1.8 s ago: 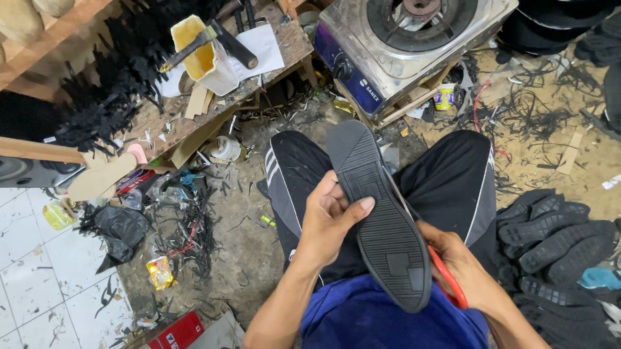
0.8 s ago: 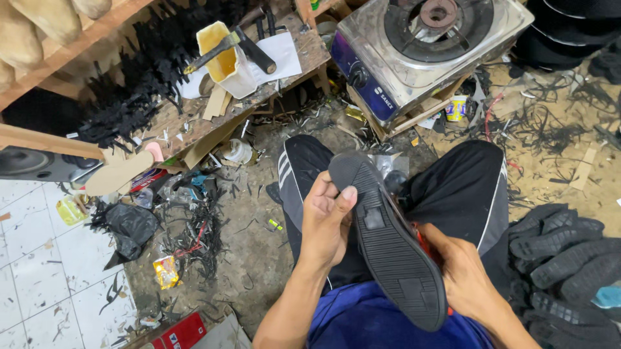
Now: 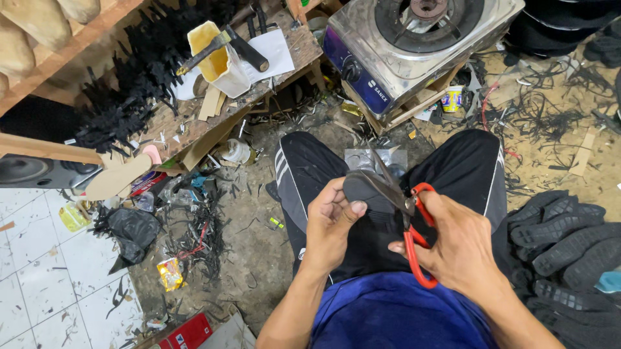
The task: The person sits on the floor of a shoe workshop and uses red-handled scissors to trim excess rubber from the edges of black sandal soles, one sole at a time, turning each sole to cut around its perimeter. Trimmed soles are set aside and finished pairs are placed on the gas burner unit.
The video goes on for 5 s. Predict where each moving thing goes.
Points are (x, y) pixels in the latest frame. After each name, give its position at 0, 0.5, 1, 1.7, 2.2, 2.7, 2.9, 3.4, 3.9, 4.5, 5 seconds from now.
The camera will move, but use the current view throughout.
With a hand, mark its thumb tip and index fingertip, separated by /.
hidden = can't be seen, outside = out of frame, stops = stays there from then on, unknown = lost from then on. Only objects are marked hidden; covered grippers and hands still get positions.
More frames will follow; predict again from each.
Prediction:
red-handled scissors: (408, 207) (418, 212) (410, 217) (410, 211) (405, 215) (411, 211) (414, 219) (447, 199) (391, 206) (391, 211) (394, 222)
black rubber sandal sole: (371, 194) (343, 188) (350, 195) (355, 200) (359, 207) (352, 197) (344, 201) (273, 88) (316, 168) (304, 162) (306, 160)
left hand: (363, 201)/(363, 180) (336, 194)/(339, 166) (341, 200)/(347, 172) (339, 194)/(331, 169) (339, 200)/(330, 176) (344, 205)/(344, 182) (334, 209)/(339, 184) (251, 166)/(222, 141) (332, 188)/(319, 156) (333, 193)/(316, 157) (330, 194)/(309, 151)
right hand: (391, 249)/(423, 211) (404, 254)/(429, 212) (396, 259)/(431, 218) (398, 248)/(427, 213) (392, 251)/(426, 223) (401, 254)/(432, 210) (411, 258)/(438, 219) (430, 227)/(445, 213) (378, 245)/(403, 205) (373, 251)/(410, 219) (387, 260)/(407, 227)

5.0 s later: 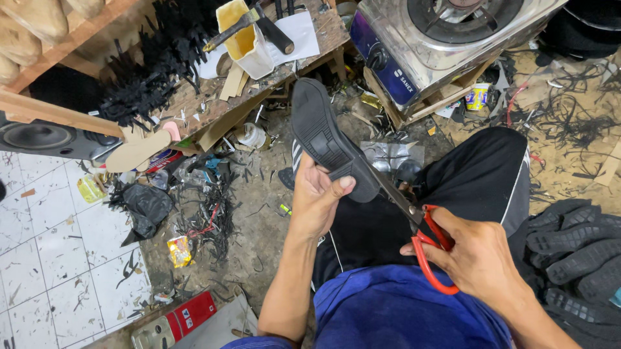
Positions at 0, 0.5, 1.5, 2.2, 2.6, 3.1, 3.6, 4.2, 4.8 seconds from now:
black rubber sandal sole: (330, 143) (334, 150) (327, 162) (352, 180) (355, 179) (356, 171) stops
left hand: (352, 180)/(333, 136) (366, 199)/(340, 140) (345, 176)/(325, 144) (367, 192)/(351, 159) (367, 195)/(354, 159) (367, 190)/(348, 149) (359, 180)/(347, 151) (361, 182)/(347, 150) (349, 176)/(341, 155)
right hand: (405, 251)/(427, 220) (403, 248)/(423, 222) (410, 250)/(435, 240) (411, 237)/(427, 229) (411, 235)/(424, 233) (401, 242)/(423, 204) (392, 243)/(418, 207) (396, 241)/(425, 214) (397, 242)/(432, 220)

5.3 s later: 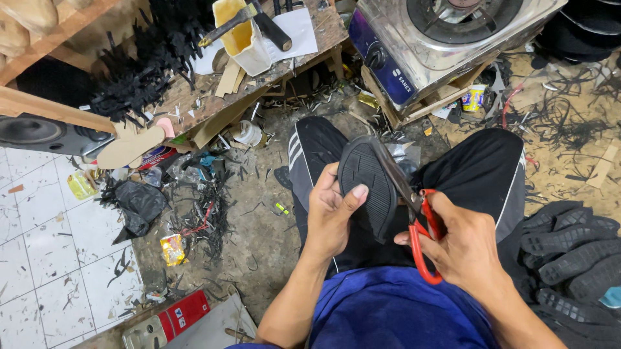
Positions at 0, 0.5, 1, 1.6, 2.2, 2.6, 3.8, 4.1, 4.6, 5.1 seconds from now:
red-handled scissors: (415, 203) (426, 203) (429, 208) (427, 217) (412, 222) (403, 227) (407, 217) (408, 217) (406, 210) (411, 211)
black rubber sandal sole: (368, 187) (367, 194) (354, 195) (348, 194) (340, 181) (328, 169) (331, 163) (338, 166) (341, 165) (342, 161)
left hand: (364, 189)/(359, 166) (363, 197)/(362, 169) (354, 199)/(359, 169) (342, 199)/(352, 169) (346, 192)/(341, 183) (343, 190)/(339, 171) (345, 187)/(322, 152) (349, 191)/(328, 156) (350, 193)/(332, 151) (351, 186)/(337, 148)
right hand: (396, 237)/(430, 215) (404, 242)/(439, 216) (411, 253)/(442, 211) (413, 264)/(443, 221) (407, 252)/(429, 230) (397, 258)/(415, 230) (398, 249)/(419, 226) (403, 248)/(421, 233) (401, 245)/(423, 227) (405, 242)/(424, 229)

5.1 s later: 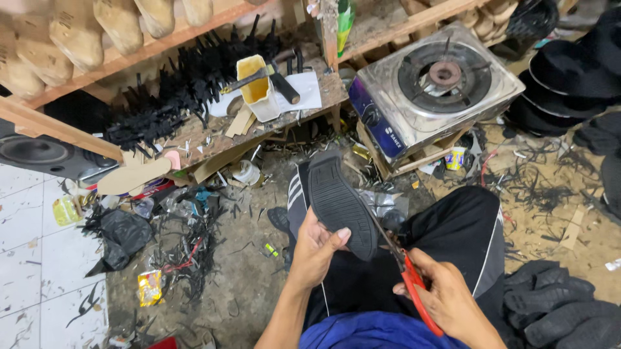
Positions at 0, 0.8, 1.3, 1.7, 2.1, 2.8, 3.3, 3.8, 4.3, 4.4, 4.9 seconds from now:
red-handled scissors: (401, 258) (405, 258) (406, 273) (408, 265) (403, 250) (399, 234) (416, 231) (408, 253) (404, 261) (408, 258) (423, 244)
black rubber sandal sole: (340, 206) (338, 237) (344, 267) (342, 257) (340, 246) (345, 218) (343, 188) (340, 189) (342, 199) (345, 200) (328, 203)
left hand: (347, 230)/(336, 194) (337, 240)/(335, 213) (346, 266)/(341, 230) (342, 257)/(339, 225) (337, 243)/(334, 217) (345, 220)/(338, 198) (348, 201)/(337, 171) (351, 210)/(336, 173) (351, 219)/(339, 184) (342, 214)/(338, 186) (311, 194)/(312, 179)
right hand: (395, 288)/(413, 277) (394, 286)/(413, 282) (392, 297)/(411, 298) (392, 294)/(406, 286) (390, 273)/(402, 267) (392, 256)/(400, 250) (402, 257)/(412, 256) (400, 284)/(411, 246) (398, 291)/(416, 278) (404, 283)/(416, 276) (418, 262)/(412, 267)

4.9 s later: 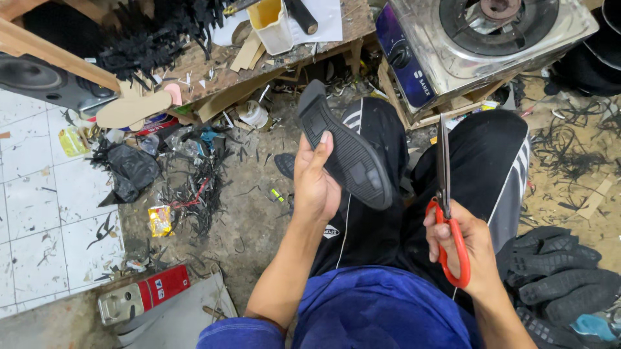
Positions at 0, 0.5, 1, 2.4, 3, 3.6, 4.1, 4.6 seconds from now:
red-handled scissors: (443, 202) (443, 199) (423, 206) (410, 203) (411, 205) (441, 189) (464, 208) (464, 194)
black rubber sandal sole: (343, 150) (346, 148) (334, 144) (301, 144) (303, 143) (382, 191) (399, 210) (399, 203)
left hand: (325, 138)/(328, 121) (325, 143)/(321, 122) (310, 144)/(304, 128) (283, 148)/(267, 122) (285, 147)/(269, 122) (373, 222)/(381, 232) (398, 248)/(398, 248) (388, 208)/(392, 188)
right hand: (436, 220)/(427, 225) (435, 217)/(427, 222) (410, 227)/(419, 217) (399, 236)/(414, 219) (402, 237)/(413, 221) (436, 211)/(418, 212) (428, 233)/(430, 223) (433, 219)/(436, 208)

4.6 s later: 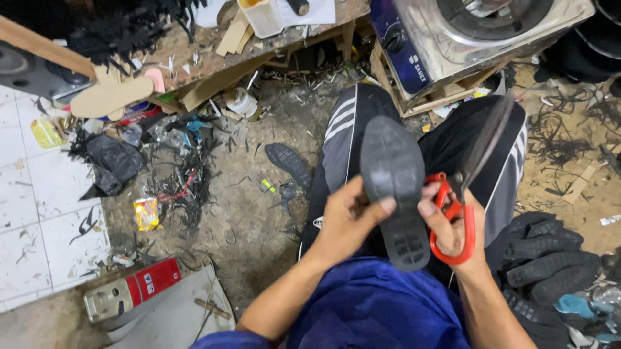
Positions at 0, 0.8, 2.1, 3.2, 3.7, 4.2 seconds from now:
red-handled scissors: (459, 182) (472, 175) (444, 190) (421, 185) (505, 144) hidden
black rubber sandal sole: (395, 192) (384, 184) (313, 88) (261, 141) (278, 168) (278, 168)
left hand: (384, 198)/(388, 177) (371, 192)/(367, 171) (265, 131)/(245, 108) (280, 167)/(260, 146) (456, 189)/(475, 180) unknown
right hand: (427, 207)/(430, 197) (435, 204)/(431, 197) (427, 209)/(425, 198) (412, 208)/(413, 197) (547, 153)/(507, 149) (541, 130)/(499, 129)

